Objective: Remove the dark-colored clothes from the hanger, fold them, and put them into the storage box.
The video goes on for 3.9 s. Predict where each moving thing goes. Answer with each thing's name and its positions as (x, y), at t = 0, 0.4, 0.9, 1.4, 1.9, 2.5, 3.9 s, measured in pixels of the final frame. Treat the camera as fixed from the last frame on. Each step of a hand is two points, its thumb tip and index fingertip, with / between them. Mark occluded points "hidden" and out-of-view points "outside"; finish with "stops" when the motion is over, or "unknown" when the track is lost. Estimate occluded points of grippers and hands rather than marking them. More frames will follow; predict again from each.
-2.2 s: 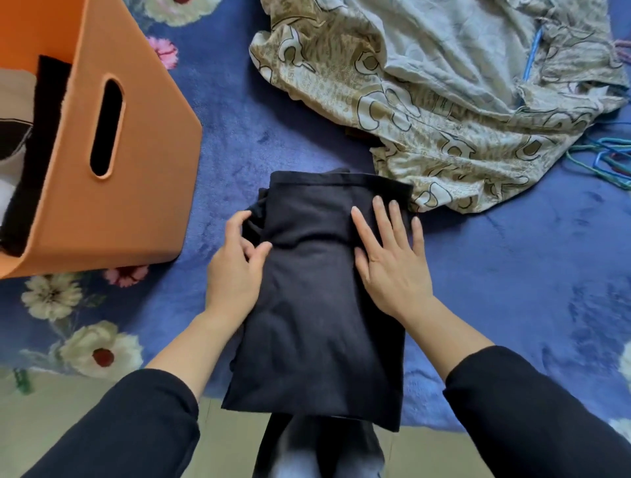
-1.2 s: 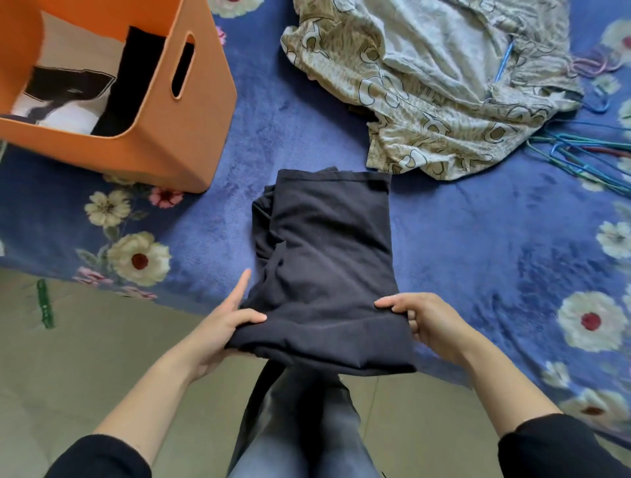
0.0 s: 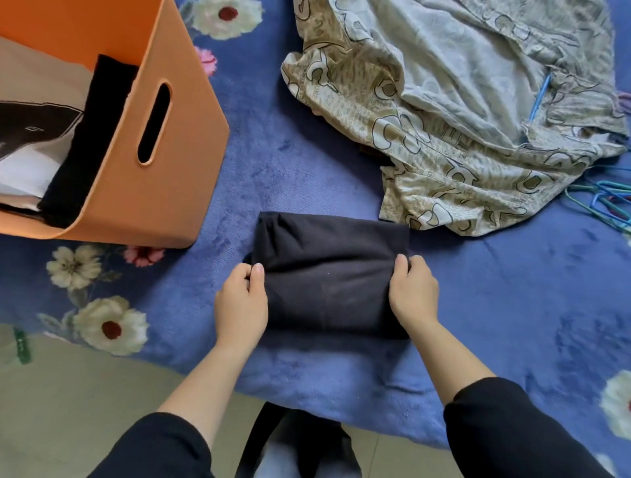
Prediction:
dark folded garment: (332, 276) (333, 271) (327, 267) (328, 289) (341, 305) hidden outside
left hand: (254, 264)/(253, 287) (268, 199)/(261, 219) (250, 217)/(244, 236) (277, 300)/(265, 305) (290, 288)/(272, 278) (42, 292)/(178, 257) outside
right hand: (405, 254)/(402, 272) (402, 217)/(402, 241) (411, 233)/(411, 249) (396, 267)/(414, 299) (401, 325)/(375, 328) (433, 262)/(369, 233) outside

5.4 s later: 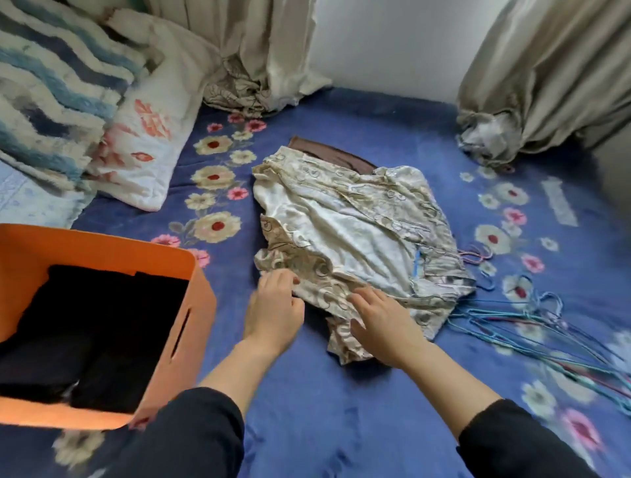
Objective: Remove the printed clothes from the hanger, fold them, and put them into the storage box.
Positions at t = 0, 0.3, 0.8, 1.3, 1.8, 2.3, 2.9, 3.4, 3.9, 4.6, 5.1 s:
beige letter-print shirt: (360, 241) (360, 241) (377, 249) (378, 258) (371, 264) (360, 257) (372, 258) (386, 266) (443, 268) outside outside
blue wire hanger: (416, 264) (416, 264) (416, 264) (421, 294) (424, 317) (464, 329) (543, 346) (570, 359) stops
left hand: (291, 296)/(294, 280) (415, 351)/(411, 339) (441, 310)/(426, 282) (440, 349)/(443, 335) (430, 380)/(431, 367) (403, 350)/(396, 328) (414, 348)/(425, 342) (431, 367)/(423, 370) (482, 312)/(440, 304) unknown
right hand: (354, 326)/(351, 306) (477, 358)/(475, 343) (460, 290)/(455, 279) (462, 293)/(469, 289) (455, 299)/(468, 294) (491, 325)/(484, 317) (521, 318)/(520, 309) (459, 289)/(456, 289) (573, 244)/(578, 252) unknown

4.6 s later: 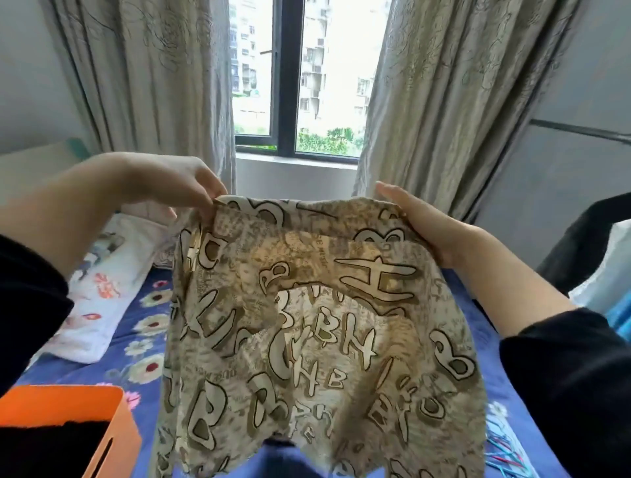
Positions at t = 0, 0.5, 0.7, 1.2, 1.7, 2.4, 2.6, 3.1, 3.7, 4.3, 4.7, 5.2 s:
beige letter-print shirt: (320, 340) (318, 367) (315, 357) (308, 277) (307, 266) (295, 438) (292, 446) (288, 448) (303, 428) (286, 435) (288, 429) (284, 445)
left hand: (217, 225)/(231, 221) (247, 248)/(240, 258) (240, 264)/(244, 260) (253, 171)/(256, 168) (240, 228)/(237, 244) outside outside outside (360, 452)/(358, 460) (296, 433)/(298, 445) (292, 420)/(297, 425) outside
right hand: (366, 198)/(360, 240) (411, 289)/(412, 292) (411, 273)/(415, 275) (390, 200)/(384, 199) (394, 252)/(392, 256) outside outside (390, 460)/(382, 456) (370, 368)/(374, 366) (333, 360)/(344, 351) (361, 346)/(362, 349) (365, 411)/(368, 408)

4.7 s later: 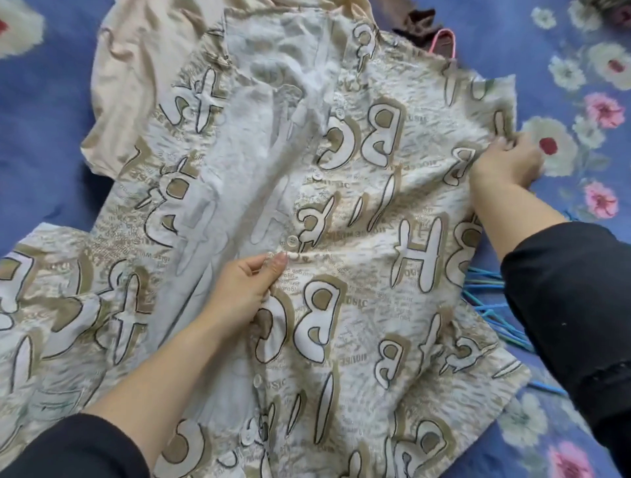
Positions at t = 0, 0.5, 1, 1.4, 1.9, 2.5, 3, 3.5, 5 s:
beige letter-print shirt: (286, 246) (264, 284) (263, 292) (272, 296) (271, 295) (272, 299) (271, 260) (230, 209) (308, 195)
left hand: (289, 254)/(298, 263) outside/(259, 457) (261, 474)/(242, 462) (333, 474)/(337, 408) outside/(302, 450) (104, 354)/(126, 312) (149, 284)/(143, 250) (162, 244)/(176, 172) outside
right hand: (500, 143)/(492, 151) (454, 288)/(459, 280) (489, 413)/(501, 442) (505, 457)/(493, 439) (364, 424)/(375, 367) (290, 321)/(303, 287) (162, 154)/(212, 145) outside (357, 148)/(352, 152)

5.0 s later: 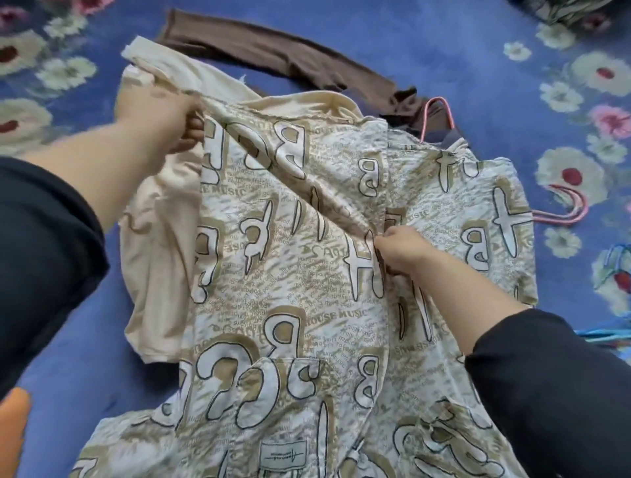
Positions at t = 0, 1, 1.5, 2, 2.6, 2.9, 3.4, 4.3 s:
beige letter-print shirt: (345, 296) (345, 382) (347, 405) (340, 439) (344, 438) (350, 425) (349, 419) (343, 435)
left hand: (196, 103)/(201, 109) outside outside (115, 458)/(103, 455) outside outside (80, 467)/(79, 424) outside
right hand: (381, 239)/(376, 240) outside outside outside outside outside outside outside

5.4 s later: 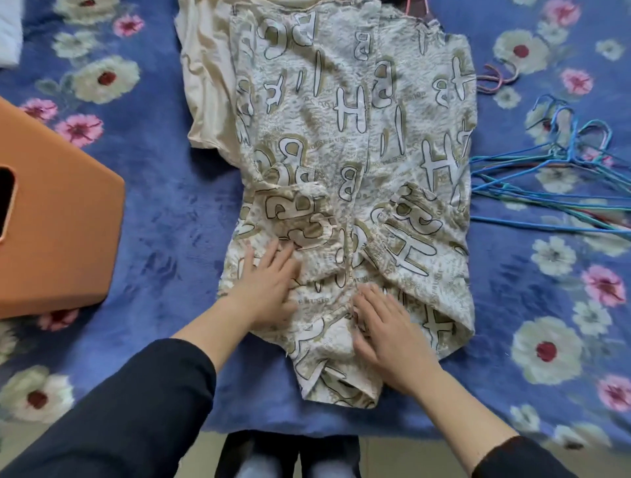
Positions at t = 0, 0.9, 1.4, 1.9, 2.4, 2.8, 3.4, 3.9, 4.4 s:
beige letter-print shirt: (350, 192) (354, 194) (353, 240) (355, 241) (355, 199) (348, 198) (334, 287) (332, 294) (328, 294)
left hand: (299, 295)/(300, 257) (257, 319)/(270, 315) (250, 396)/(242, 385) (251, 283)/(252, 284) (253, 158)/(234, 139) (259, 236)/(235, 248) (205, 319)/(189, 364) (203, 315)/(185, 349) (340, 341)/(337, 303)
right hand: (354, 329)/(358, 302) (409, 328)/(401, 311) (423, 360)/(440, 365) (451, 275)/(466, 279) (447, 164)/(459, 151) (452, 246)/(476, 263) (476, 320)/(486, 349) (460, 345)/(470, 370) (441, 339)/(435, 338)

